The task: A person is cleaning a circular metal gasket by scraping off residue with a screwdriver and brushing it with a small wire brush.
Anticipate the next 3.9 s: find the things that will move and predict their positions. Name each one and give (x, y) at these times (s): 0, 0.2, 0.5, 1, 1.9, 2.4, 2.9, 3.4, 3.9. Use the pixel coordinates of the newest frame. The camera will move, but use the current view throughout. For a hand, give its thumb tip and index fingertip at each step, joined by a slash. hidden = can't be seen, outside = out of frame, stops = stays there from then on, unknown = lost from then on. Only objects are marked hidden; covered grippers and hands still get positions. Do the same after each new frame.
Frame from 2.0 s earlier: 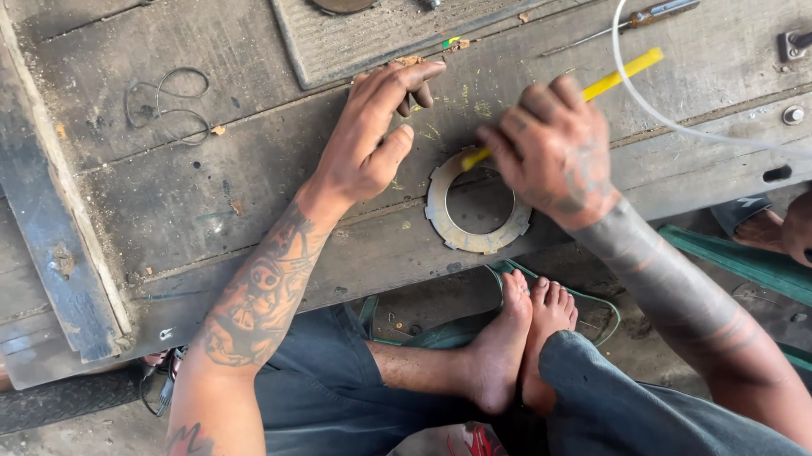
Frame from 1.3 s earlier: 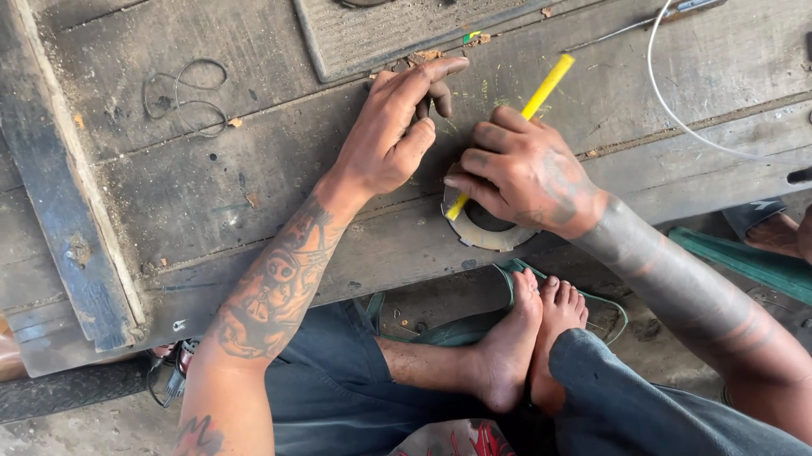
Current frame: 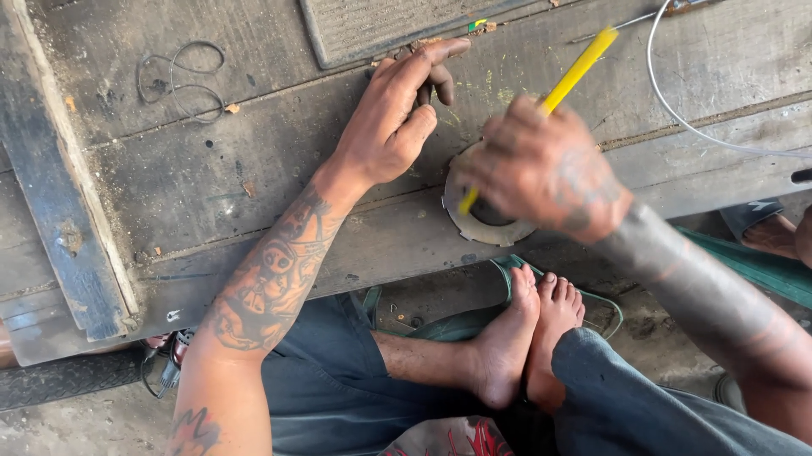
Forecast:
notched metal ring gasket: (492, 195) (492, 195) (492, 195) (475, 208) (478, 206) (479, 205) (478, 207) (478, 203) (486, 196)
small yellow wire brush: (538, 120) (548, 130) (572, 163) (572, 190) (580, 205) (572, 201) (567, 202) (598, 190) (615, 172)
left hand: (424, 115)/(470, 50) (427, 110)/(473, 48) (477, 153)/(489, 73) (497, 177)/(512, 109) (495, 177)/(516, 109) (493, 176)/(514, 108) (494, 177)/(517, 109) (495, 167)/(521, 126) (490, 154)/(522, 125)
right hand: (466, 166)/(470, 160) (468, 170)/(503, 168) (475, 200)/(522, 204) (481, 213)/(524, 222) (496, 234)/(542, 241) (499, 235)/(537, 236) (487, 238)/(526, 238) (507, 205)/(550, 220) (528, 178)/(564, 199)

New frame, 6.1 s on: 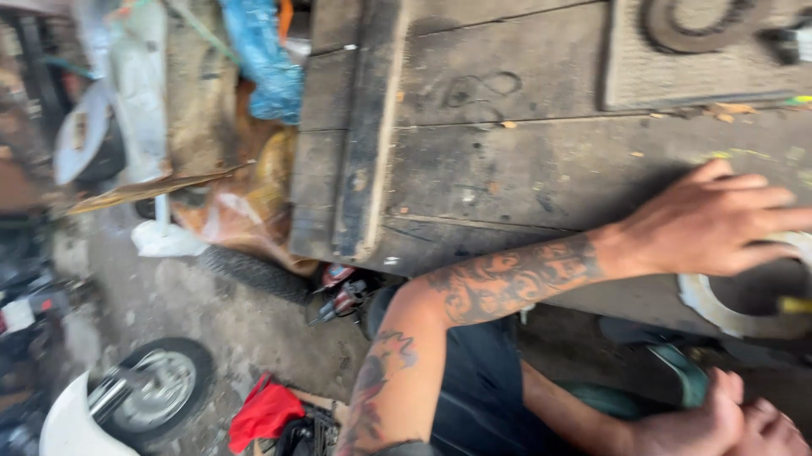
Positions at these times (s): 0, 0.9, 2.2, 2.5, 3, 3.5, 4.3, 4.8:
notched metal ring gasket: (751, 281) (764, 290) (769, 290) (767, 290) (807, 278) stops
small yellow wire brush: (797, 305) outside outside outside outside outside outside outside
left hand: (788, 253)/(795, 228) (798, 264)/(781, 234) (807, 265)/(787, 233) (802, 266)/(785, 234) (775, 223)/(800, 197) (756, 261)/outside (744, 208)/(803, 188) (766, 232)/(783, 221)
right hand: (671, 443)/(681, 437) outside outside outside outside outside (775, 219)/(809, 237) (755, 256)/(788, 274)

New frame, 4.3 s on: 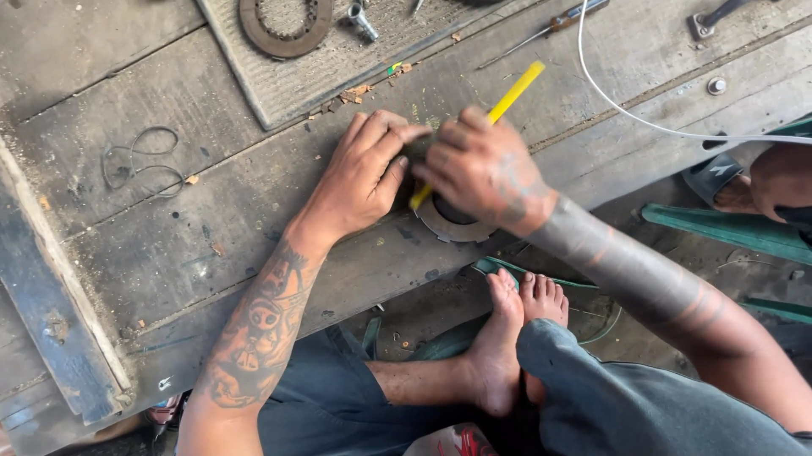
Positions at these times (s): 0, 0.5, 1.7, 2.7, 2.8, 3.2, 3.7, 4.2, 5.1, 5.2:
notched metal ring gasket: (461, 191) (463, 193) (464, 194) (463, 195) (463, 195) (463, 195) (462, 195) (463, 195) (461, 219) (461, 219)
small yellow wire brush: (477, 134) (485, 168) (578, 162) (530, 104) (489, 134) (506, 111) (493, 145) (519, 159) (558, 162) (564, 182)
left hand: (403, 162)/(421, 131) (424, 173)/(428, 160) (431, 176)/(428, 159) (414, 159)/(417, 144) (400, 147)/(413, 138) (397, 147)/(409, 139) (421, 173)/(415, 140) (429, 186)/(421, 139) (387, 156)/(406, 142) (378, 174)/(394, 152)
right hand: (424, 160)/(449, 162) (429, 194)/(454, 195) (511, 184)/(535, 190) (451, 126)/(480, 134) (437, 145)/(465, 153) (430, 153)/(457, 155) (425, 198)/(452, 193) (451, 198)/(477, 197) (519, 192)/(517, 179) (522, 222)/(516, 210)

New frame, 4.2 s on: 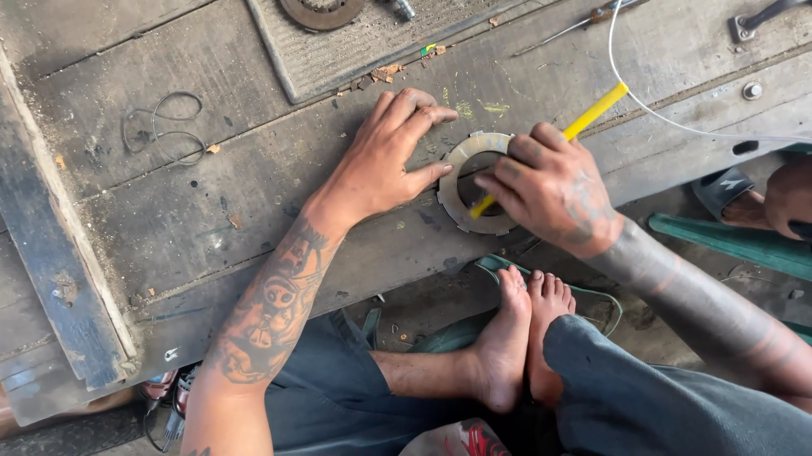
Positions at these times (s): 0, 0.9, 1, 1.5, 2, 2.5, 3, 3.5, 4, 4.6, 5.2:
notched metal ring gasket: (487, 184) (484, 208) (484, 208) (492, 211) (494, 238) (485, 263) (512, 282) (543, 283) (534, 302) (551, 412) outside
small yellow wire brush: (548, 151) (588, 157) (594, 177) (641, 276) (731, 309) (801, 372) (599, 310) (521, 227) (535, 237) (549, 236) (533, 201)
left hand: (453, 173)/(449, 123) (417, 138)/(436, 125) (406, 155)/(424, 134) (495, 278)/(498, 243) (499, 264)/(462, 182) (499, 263)/(454, 184) (503, 260)/(458, 180) (501, 253)/(464, 170) (502, 253)/(460, 168) (506, 255)/(456, 172) (509, 256)/(455, 172)
right hand: (475, 186)/(501, 187) (544, 184)/(544, 172) (547, 215)/(541, 202) (652, 283)/(608, 263) (785, 342)/(707, 318) outside/(790, 322) (609, 337)/(604, 285) (534, 247)/(571, 210) (552, 277)/(542, 224) (563, 285)/(544, 220) (555, 249)/(532, 188)

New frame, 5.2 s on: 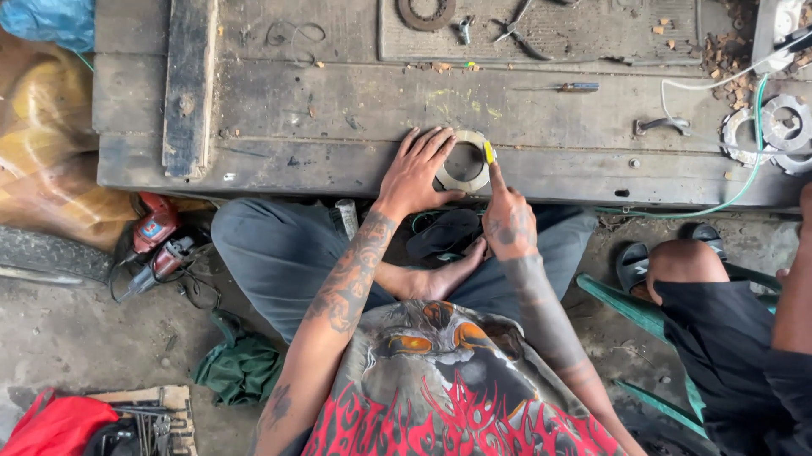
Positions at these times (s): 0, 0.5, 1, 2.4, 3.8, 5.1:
notched metal ring gasket: (463, 162) (450, 152) (432, 156) (432, 156) (425, 172) (436, 168)
small yellow wire brush: (495, 175) (476, 154) (468, 153) (452, 177) (464, 208) (517, 185)
left hand: (469, 199)/(457, 136) (455, 192)/(436, 126) (455, 192)/(432, 124) (428, 192)/(408, 160) (416, 166)/(431, 157) (436, 188)/(433, 153)
right hand: (497, 210)/(497, 167) (478, 183)/(467, 148) (474, 175)/(458, 151) (466, 181)/(454, 159) (476, 219)/(453, 201) (526, 197)/(514, 181)

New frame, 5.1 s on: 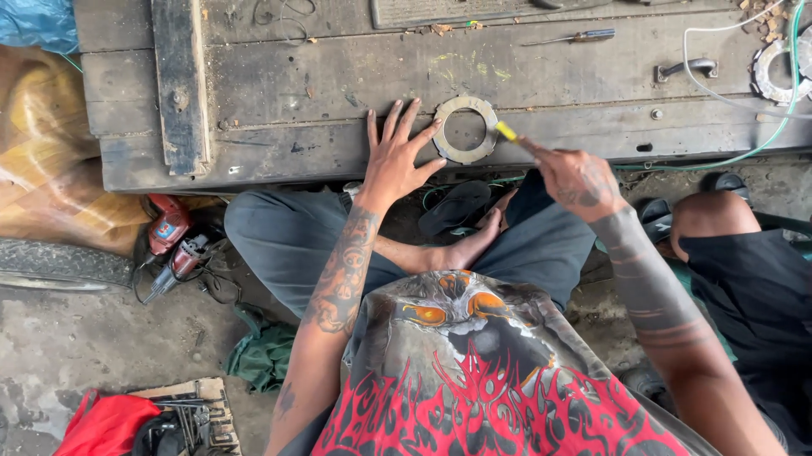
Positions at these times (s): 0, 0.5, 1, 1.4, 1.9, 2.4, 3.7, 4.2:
notched metal ring gasket: (464, 129) (466, 138) (443, 182) (454, 208) (463, 218) (474, 223) stops
small yellow wire brush: (533, 148) (542, 152) (522, 182) (504, 196) (495, 211) (502, 203) (512, 211) (502, 216)
left hand: (446, 160)/(441, 121) (459, 170)/(460, 159) (406, 160)/(426, 159) (414, 185)/(455, 187) (440, 202)/(464, 166) (441, 198)/(480, 176) (418, 179)/(493, 192) (450, 174)/(516, 173)
right hand: (543, 161)/(530, 144) (549, 170)/(543, 151) (522, 188)/(516, 172) (496, 195)/(499, 198) (491, 196)/(504, 209) (500, 189)/(510, 213) (487, 219)/(487, 216) (484, 224)/(484, 220)

